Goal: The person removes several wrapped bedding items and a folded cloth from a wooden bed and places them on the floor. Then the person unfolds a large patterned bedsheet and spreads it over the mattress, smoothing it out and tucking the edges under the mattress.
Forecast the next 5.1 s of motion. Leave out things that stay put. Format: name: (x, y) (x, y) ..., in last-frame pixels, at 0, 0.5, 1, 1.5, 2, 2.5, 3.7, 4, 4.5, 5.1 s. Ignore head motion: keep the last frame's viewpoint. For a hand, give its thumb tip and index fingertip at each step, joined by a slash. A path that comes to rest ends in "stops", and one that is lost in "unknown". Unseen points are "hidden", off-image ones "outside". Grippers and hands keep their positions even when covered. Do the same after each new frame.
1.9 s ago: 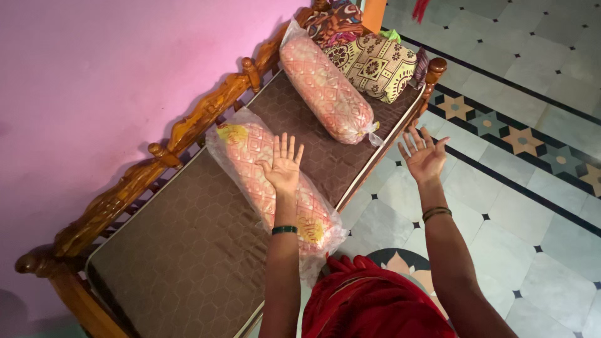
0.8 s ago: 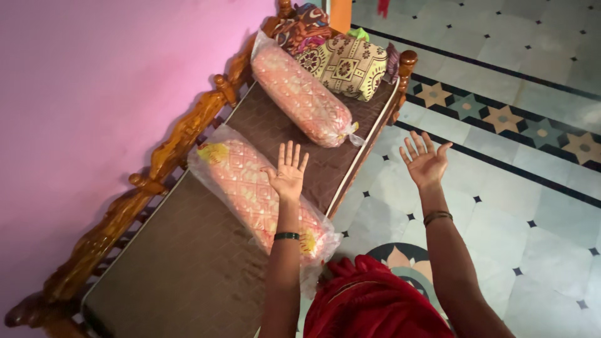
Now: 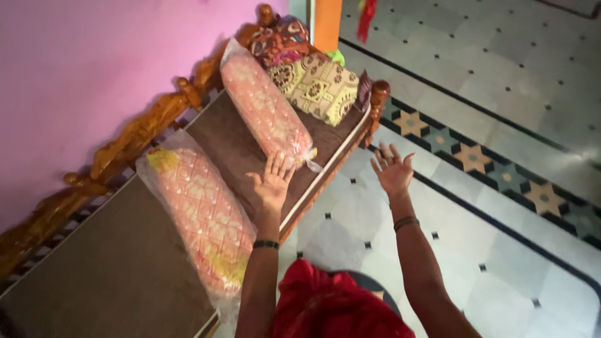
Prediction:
small purple striped cloth: (363, 90) (363, 90) (363, 90) (366, 90) (335, 91) (317, 148) (219, 320) outside outside outside
left hand: (246, 173)/(274, 154) (263, 115)/(285, 104) (275, 91)/(290, 83) (278, 109)/(291, 100) (295, 102)/(303, 98) (304, 141)/(299, 134) outside/(178, 326) outside outside outside
right hand: (415, 154)/(390, 145) (366, 109)/(364, 116) (351, 98)/(349, 95) (355, 96)/(356, 99) (356, 83)/(358, 74) (343, 142)/(339, 129) (229, 302)/(226, 296) outside outside outside

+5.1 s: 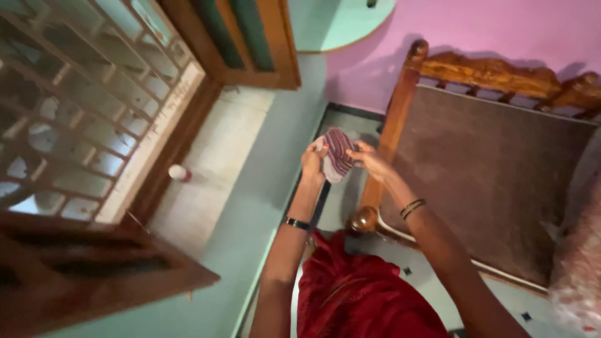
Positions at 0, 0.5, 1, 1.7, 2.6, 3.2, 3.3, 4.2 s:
small purple striped cloth: (335, 155) (229, 108) (228, 114) hidden hidden hidden hidden hidden
plastic-wrapped pink bolster with yellow labels: (580, 268) (580, 268) (580, 268) (580, 268) outside outside outside outside
left hand: (326, 146)/(324, 137) (242, 118)/(224, 115) (364, 131)/(369, 126) (517, 253)/(524, 252) (596, 201)/(596, 201) outside outside outside
right hand: (348, 152)/(345, 145) (309, 139)/(309, 135) (395, 167)/(392, 163) outside (559, 292)/(564, 291) outside outside outside

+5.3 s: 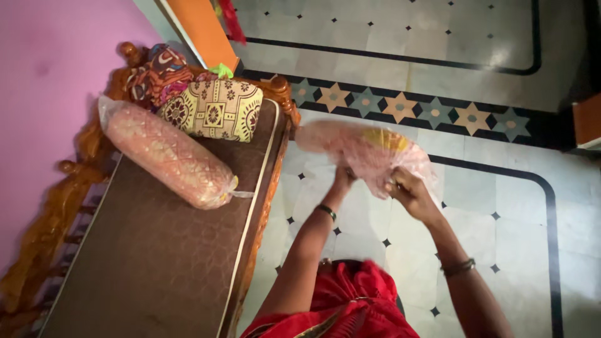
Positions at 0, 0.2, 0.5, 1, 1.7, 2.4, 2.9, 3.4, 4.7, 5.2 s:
plastic-wrapped pink bolster with yellow labels: (364, 152) (354, 129) (340, 146) stops
pink bolster in knotted plastic wrap: (169, 153) (169, 153) (169, 153) (169, 153) (169, 153) (182, 153) (219, 171) (305, 145) (377, 133) (377, 133)
left hand: (360, 155)/(361, 152) (348, 135)/(346, 130) (320, 147)/(319, 145) (270, 177)/(272, 174) (174, 216)/(183, 209) (190, 216)/(198, 214) (199, 201)/(215, 185) (292, 162)/(311, 144) (374, 117)/(372, 117) (355, 161)/(352, 159)
right hand: (387, 189)/(395, 192) (377, 180)/(377, 177) (376, 193)/(374, 193) (322, 175)/(320, 176) (232, 190)/(229, 191) (236, 196)/(235, 193) (263, 183)/(261, 182) (352, 168)/(363, 168) (424, 188)/(419, 180) (426, 173)/(420, 173)

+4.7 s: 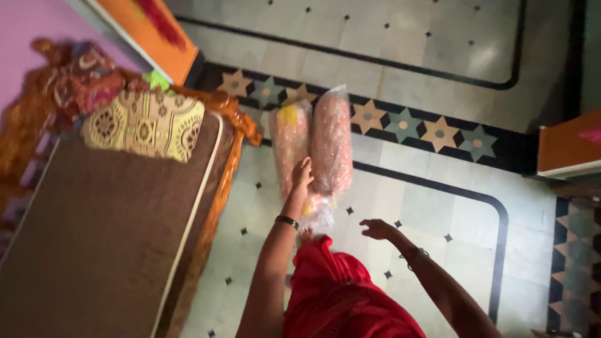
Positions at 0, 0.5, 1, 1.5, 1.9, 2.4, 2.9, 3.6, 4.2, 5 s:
folded beige patterned blanket bundle: (146, 125) (146, 125) (146, 125) (146, 125) (146, 125) (146, 125) (141, 127) (119, 181) (116, 203) (116, 192)
left hand: (311, 154)/(311, 151) (284, 205)/(283, 200) (187, 230)/(190, 222) (78, 276)/(93, 258) (57, 256)/(76, 242) (48, 176)/(61, 173) (69, 180)/(81, 178) (66, 203)/(75, 198) (113, 198)/(114, 195) (49, 186)/(57, 186)
right hand: (358, 233)/(356, 222) (355, 224)/(352, 221) (264, 207)/(262, 202) (180, 227)/(178, 226) (169, 196)/(172, 194) (171, 125)/(177, 90) (165, 125)/(167, 86) (120, 225)/(123, 221) (146, 168)/(150, 171) (89, 92)/(88, 89)

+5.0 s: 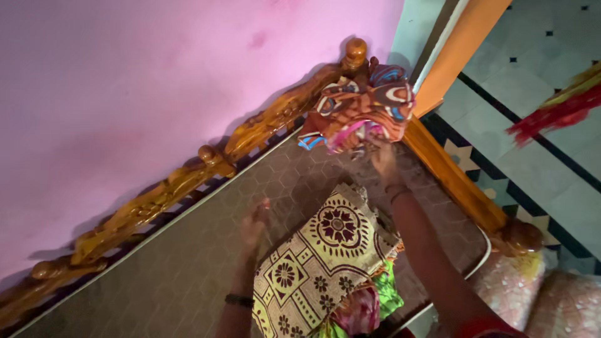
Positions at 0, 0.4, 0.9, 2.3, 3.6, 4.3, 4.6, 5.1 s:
folded beige patterned blanket bundle: (324, 268) (324, 268) (324, 268) (324, 268) (324, 268) (324, 268) (319, 283) (329, 262)
orange and pink patterned bedsheet: (360, 113) (280, 227) (242, 322) outside outside stops
left hand: (265, 208)/(265, 206) (255, 234)/(266, 222) outside outside outside outside/(265, 331) outside/(261, 323) outside
right hand: (368, 134)/(369, 129) (305, 289)/(291, 263) outside outside outside outside outside/(319, 312) outside

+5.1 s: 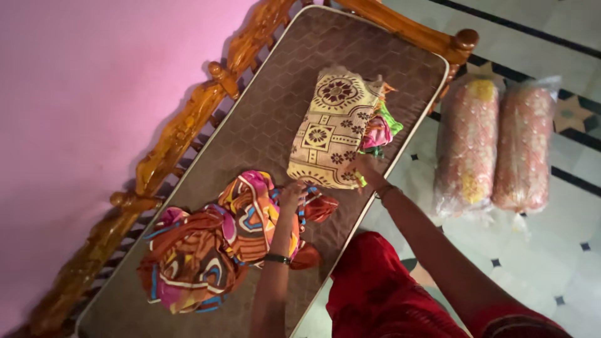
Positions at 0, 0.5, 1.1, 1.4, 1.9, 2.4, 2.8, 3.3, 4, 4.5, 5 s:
folded beige patterned blanket bundle: (338, 129) (349, 194) (474, 126) (518, 110) (502, 155) stops
orange and pink patterned bedsheet: (230, 239) (230, 239) (230, 239) (230, 239) (230, 239) (230, 239) (230, 239) (230, 239) (232, 241) (201, 269) (231, 309)
left hand: (300, 182)/(303, 179) (331, 209)/(323, 204) (487, 131)/(479, 121) (521, 175)/(506, 158) (447, 200)/(440, 193) (317, 258)/(315, 247) (246, 313)/(242, 299) (185, 316)/(183, 311) (207, 286)/(201, 278) (221, 310)/(226, 290) outside/(213, 324)
right hand: (342, 167)/(351, 165) (382, 230)/(380, 223) outside outside (504, 233)/(500, 229) (402, 260)/(397, 257) (350, 281)/(346, 277) (306, 252)/(307, 249) (292, 276)/(290, 270) (287, 284)/(286, 286) outside

